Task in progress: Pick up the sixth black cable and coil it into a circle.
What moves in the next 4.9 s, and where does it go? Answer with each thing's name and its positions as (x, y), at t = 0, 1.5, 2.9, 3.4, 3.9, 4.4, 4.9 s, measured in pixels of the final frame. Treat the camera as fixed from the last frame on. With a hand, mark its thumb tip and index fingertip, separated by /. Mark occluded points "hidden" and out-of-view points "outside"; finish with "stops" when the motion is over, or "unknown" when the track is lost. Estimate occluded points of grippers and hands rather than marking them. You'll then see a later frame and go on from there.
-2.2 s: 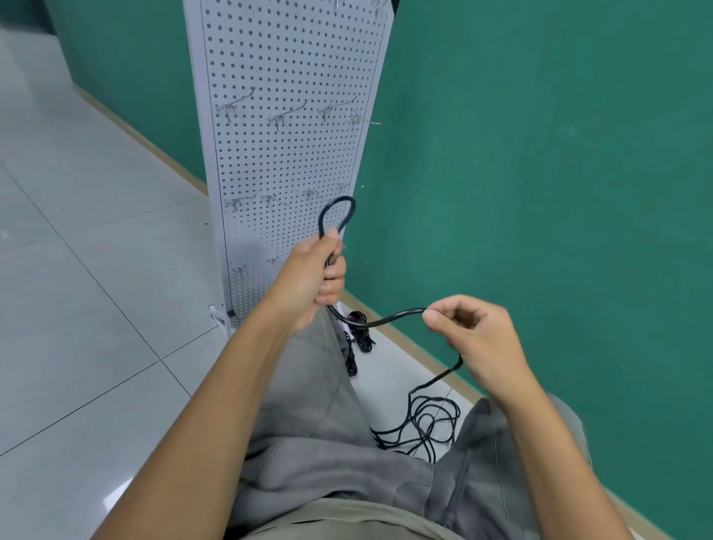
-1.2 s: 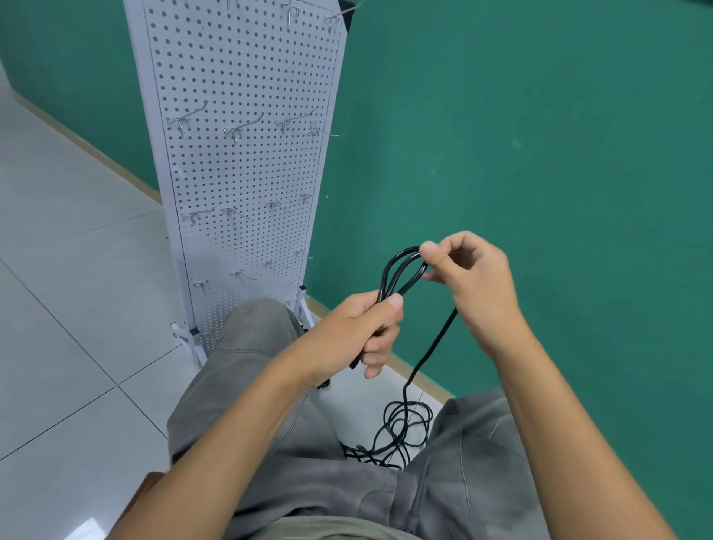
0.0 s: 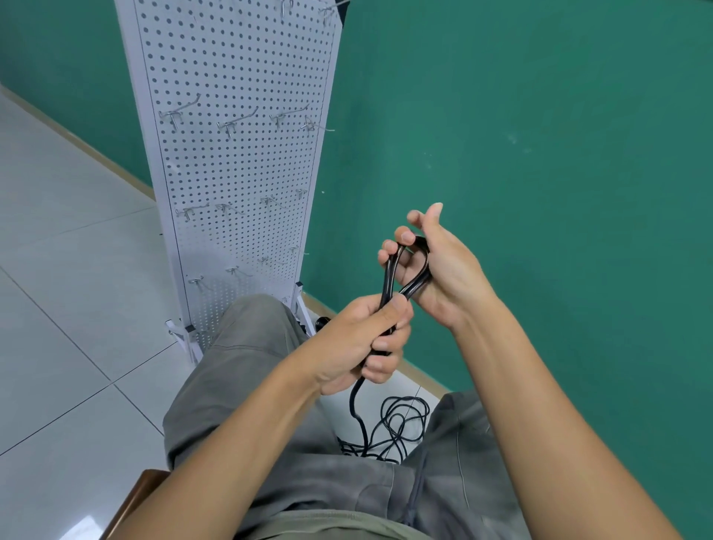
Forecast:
long black power cable: (392, 289) (385, 278) (409, 293) (395, 293) (354, 267) (280, 236) (318, 258)
left hand: (408, 291)/(395, 324) (378, 273)/(389, 313) (419, 300)/(413, 334) (410, 305)/(406, 332) (372, 268)/(375, 289) (292, 230)/(299, 251) (336, 253)/(334, 277)
right hand: (429, 202)/(405, 221) (378, 295)/(409, 284) (432, 226)/(422, 235) (417, 225)/(403, 228) (402, 252)/(355, 268) (337, 351)/(334, 368) (384, 289)/(364, 282)

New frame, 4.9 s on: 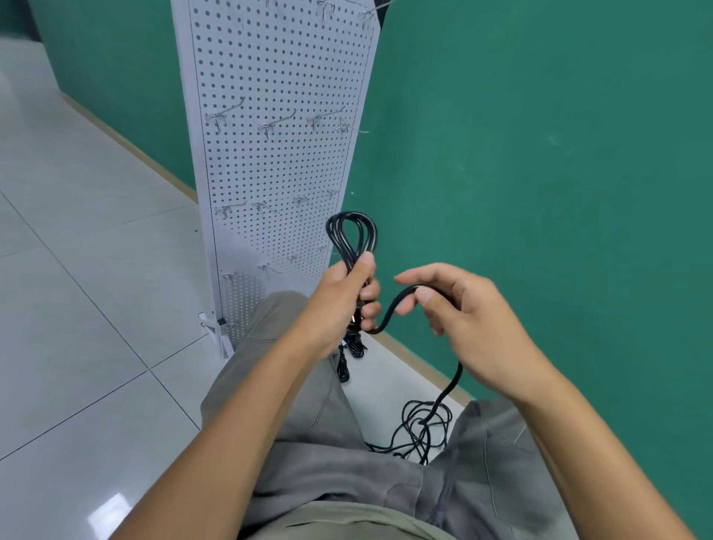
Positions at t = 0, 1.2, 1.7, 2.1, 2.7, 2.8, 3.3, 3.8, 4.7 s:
long black power cable: (354, 256) (406, 279) (424, 297) (435, 308) (444, 306) (443, 301) (351, 241) (319, 236) (407, 290)
left hand: (371, 252)/(368, 276) (424, 286)/(414, 310) (429, 305)/(442, 327) (452, 321)/(459, 334) (464, 323)/(464, 342) (460, 313)/(448, 328) (337, 217)/(366, 246) (312, 215)/(328, 246) (438, 312)/(424, 305)
right hand: (420, 289)/(400, 281) (476, 274)/(468, 290) (461, 231)/(431, 255) (459, 227)/(444, 241) (457, 213)/(441, 219) (465, 217)/(440, 218) (396, 309)/(342, 353) (405, 333)/(397, 331) (436, 270)/(442, 263)

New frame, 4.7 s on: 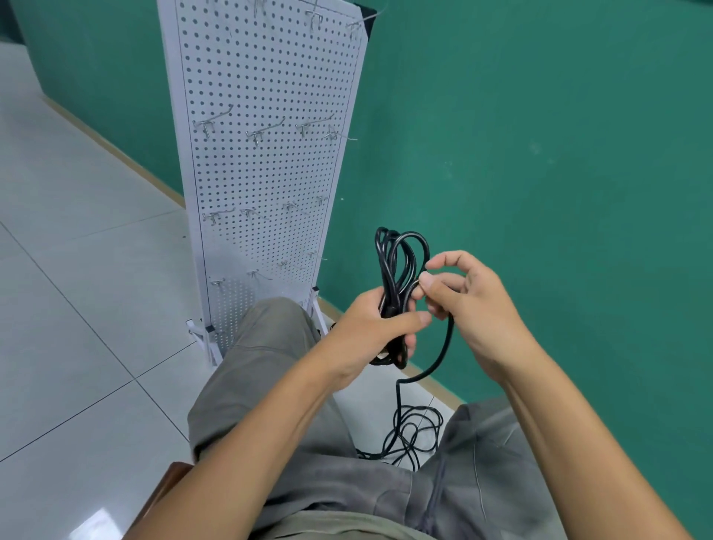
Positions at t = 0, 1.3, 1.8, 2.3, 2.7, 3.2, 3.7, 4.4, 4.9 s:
long black power cable: (394, 296) (415, 310) (435, 333) (426, 328) (431, 331) (354, 263) (309, 256) (391, 280) (380, 268)
left hand: (425, 318)/(411, 311) (426, 325)/(441, 339) (450, 356)/(463, 368) (465, 365)/(460, 352) (450, 354)/(459, 355) (378, 268)/(382, 278) (332, 244)/(335, 256) (402, 273)/(415, 311) (407, 277)/(416, 275)
right hand: (423, 276)/(429, 270) (459, 236)/(438, 244) (457, 256)/(425, 251) (440, 234)/(428, 263) (450, 250)/(475, 305) (418, 300)/(354, 335) (370, 357)/(370, 373) (399, 308)/(438, 271) (421, 296)/(418, 306)

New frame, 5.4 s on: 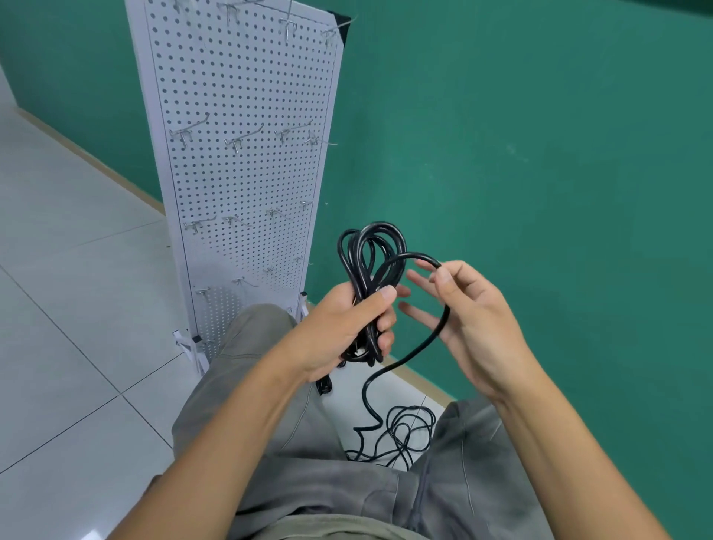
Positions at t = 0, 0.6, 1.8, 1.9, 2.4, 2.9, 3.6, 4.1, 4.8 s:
long black power cable: (370, 283) (380, 306) (405, 314) (405, 319) (392, 322) (386, 312) (347, 271) (286, 253) (362, 288)
left hand: (393, 290)/(405, 298) (409, 321)/(413, 327) (437, 334)/(402, 296) (433, 327)/(396, 299) (420, 338)/(390, 362) (434, 327)/(422, 350) (374, 264)/(369, 299) (301, 232)/(315, 272) (393, 281)/(382, 321)
right hand: (435, 270)/(429, 285) (407, 240)/(393, 258) (416, 255)/(399, 261) (408, 254)/(401, 266) (410, 246)/(415, 272) (410, 233)/(410, 255) (400, 279)/(350, 318) (356, 355)/(341, 348) (371, 308)/(418, 293)

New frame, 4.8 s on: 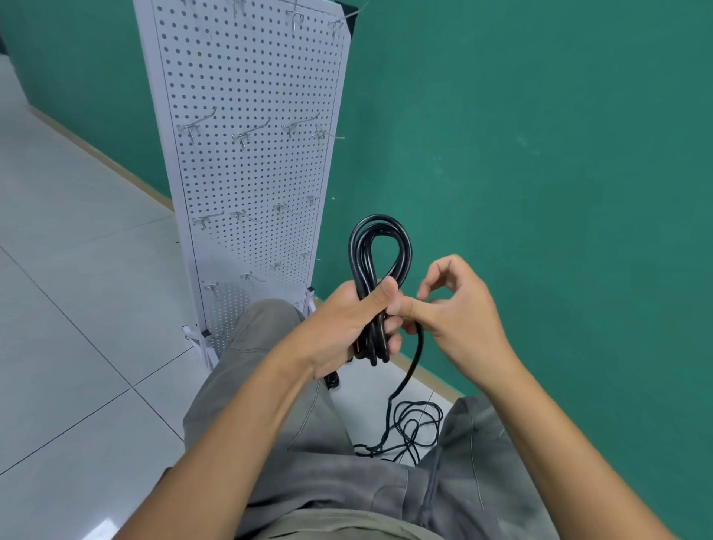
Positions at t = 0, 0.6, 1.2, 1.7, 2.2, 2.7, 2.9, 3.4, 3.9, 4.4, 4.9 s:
long black power cable: (371, 283) (354, 280) (395, 304) (385, 304) (312, 261) (289, 260) (313, 268) (382, 298) (350, 277) (381, 301) (379, 303)
left hand: (404, 275)/(392, 316) (391, 300)/(362, 297) (422, 322)/(438, 317) (422, 318)/(425, 320) (341, 251)/(342, 271) (316, 257)/(319, 270) (347, 261)/(344, 274) (426, 293)/(437, 297) (383, 291)/(380, 295) (415, 318)/(414, 310) (413, 309)/(414, 323)
right hand: (381, 303)/(428, 288) (419, 328)/(410, 333) (430, 241)/(420, 264) (395, 232)/(389, 241) (402, 298)/(345, 332) (372, 344)/(362, 328) (397, 302)/(384, 291) (416, 276)/(441, 268) (399, 320)/(395, 329) (417, 263)/(418, 280) (422, 255)/(414, 239)

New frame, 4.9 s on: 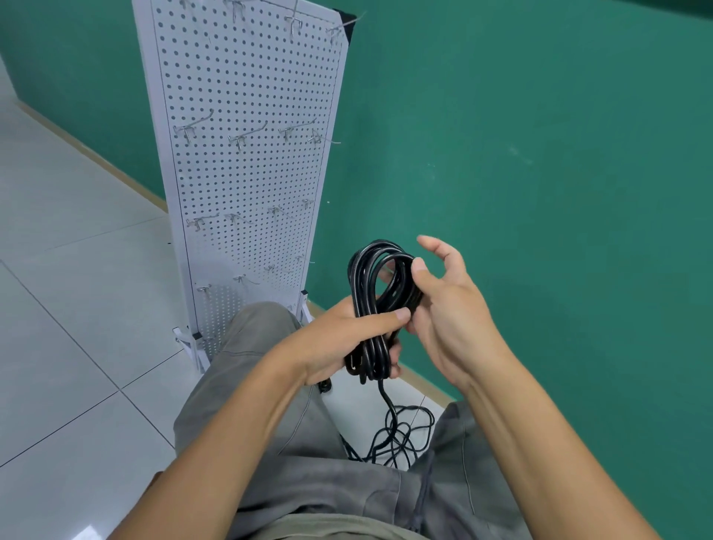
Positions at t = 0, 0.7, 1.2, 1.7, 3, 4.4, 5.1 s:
long black power cable: (374, 307) (318, 270) (290, 266) (358, 288) (375, 306) (396, 317) (294, 258)
left hand: (408, 314)/(408, 328) (352, 262)/(346, 286) (320, 255)/(326, 281) (378, 273)/(396, 314) (407, 328)/(407, 324) (430, 347)/(420, 348) (322, 251)/(327, 270)
right hand: (417, 261)/(409, 245) (389, 311)/(343, 340) (368, 353)/(370, 373) (386, 299)/(398, 296) (409, 277)/(401, 297) (440, 251)/(413, 243) (357, 355)/(343, 383)

